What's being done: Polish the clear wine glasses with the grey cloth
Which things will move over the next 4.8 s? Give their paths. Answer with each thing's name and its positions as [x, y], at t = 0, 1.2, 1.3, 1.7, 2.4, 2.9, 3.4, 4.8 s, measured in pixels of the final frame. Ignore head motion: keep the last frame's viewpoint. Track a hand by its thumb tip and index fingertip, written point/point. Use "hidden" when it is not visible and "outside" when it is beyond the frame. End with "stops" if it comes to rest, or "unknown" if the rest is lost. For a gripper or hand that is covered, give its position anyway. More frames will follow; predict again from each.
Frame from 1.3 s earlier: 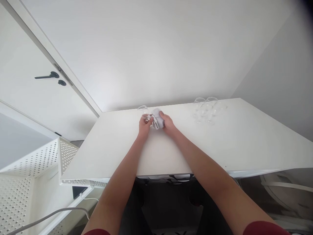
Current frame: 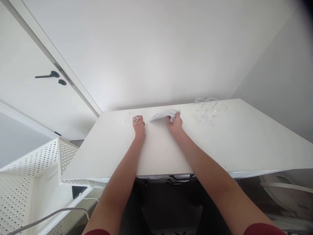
grey cloth: [165, 115] [161, 111] [158, 113] [159, 113] [159, 116] [161, 116] [153, 128] [154, 123]
clear wine glass: [137, 120] [158, 115] [159, 114] [156, 115] [156, 117] [162, 113] [151, 117] [147, 117]
left hand: [143, 116]/[140, 118] [158, 119]/[157, 125] [159, 121]/[156, 126] [159, 124]/[155, 130] [160, 125]/[156, 129] [148, 118]/[148, 117] [147, 114]/[152, 113] [147, 115]/[148, 114]
right hand: [178, 109]/[174, 111] [162, 111]/[161, 113] [161, 114]/[160, 115] [158, 119]/[163, 108] [156, 119]/[157, 116] [159, 113]/[159, 113] [149, 123]/[148, 123] [156, 117]/[156, 120]

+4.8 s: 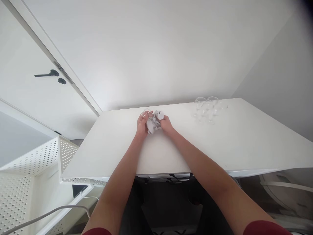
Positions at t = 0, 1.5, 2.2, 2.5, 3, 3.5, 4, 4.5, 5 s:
grey cloth: [155, 122] [151, 121] [152, 123] [151, 124] [152, 125] [160, 121] [152, 127] [150, 130] [178, 127]
clear wine glass: [148, 116] [141, 117] [143, 117] [143, 117] [143, 116] [143, 115] [144, 115] [147, 115] [185, 110]
left hand: [147, 114]/[149, 112] [142, 113]/[140, 112] [146, 113]/[143, 112] [144, 113]/[143, 113] [146, 113]/[143, 111] [140, 114]/[139, 109] [147, 114]/[142, 108] [151, 115]/[145, 108] [143, 113]/[148, 115]
right hand: [156, 116]/[157, 119] [151, 118]/[150, 122] [151, 126]/[151, 124] [150, 125]/[151, 125] [151, 123]/[152, 122] [161, 111]/[161, 116] [152, 128]/[147, 125] [150, 130]/[149, 131] [179, 126]/[181, 121]

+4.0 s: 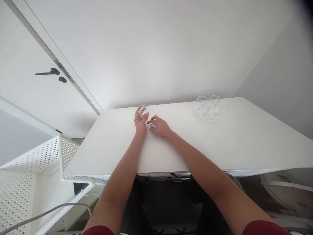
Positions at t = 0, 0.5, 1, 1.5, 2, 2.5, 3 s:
grey cloth: [153, 126] [150, 129] [179, 126] [187, 124] [187, 124] [177, 133] [154, 126]
clear wine glass: [145, 114] [147, 114] [186, 109] [195, 108] stops
left hand: [148, 113]/[142, 107] [151, 114]/[145, 107] [144, 112]/[149, 114] [146, 112]/[148, 124] [151, 113]/[146, 125] [156, 118]/[147, 125] [154, 117]/[147, 125]
right hand: [152, 127]/[148, 124] [151, 129]/[149, 130] [180, 125]/[182, 120] [188, 125]/[189, 120] [188, 124]/[189, 120] [175, 131]/[180, 134] [152, 127]/[156, 130]

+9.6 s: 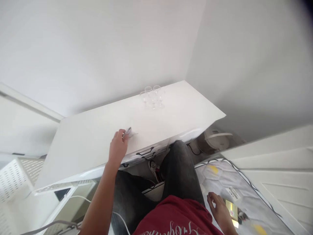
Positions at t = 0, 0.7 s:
grey cloth: [129, 133] [150, 169]
left hand: [129, 135]/[129, 135] [121, 172]/[127, 171]
right hand: [208, 197]/[207, 198] [143, 156]/[149, 159]

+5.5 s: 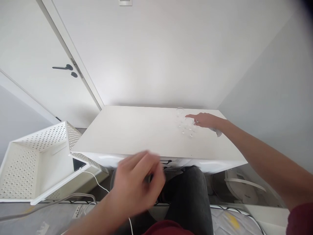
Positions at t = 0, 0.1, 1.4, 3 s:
grey cloth: [217, 131] [216, 130] [137, 123] [179, 125]
clear wine glass: [180, 117] [180, 117] [112, 122] [97, 123]
clear wine glass: [188, 120] [188, 120] [120, 120] [116, 122]
clear wine glass: [188, 129] [188, 129] [121, 127] [105, 129]
clear wine glass: [197, 122] [197, 122] [197, 122] [165, 117]
left hand: [154, 166]/[156, 172] [172, 141]/[172, 145] [116, 129]/[111, 122] outside
right hand: [194, 123]/[187, 118] [194, 123]/[188, 119] [123, 121]/[120, 118] [166, 115]/[167, 117]

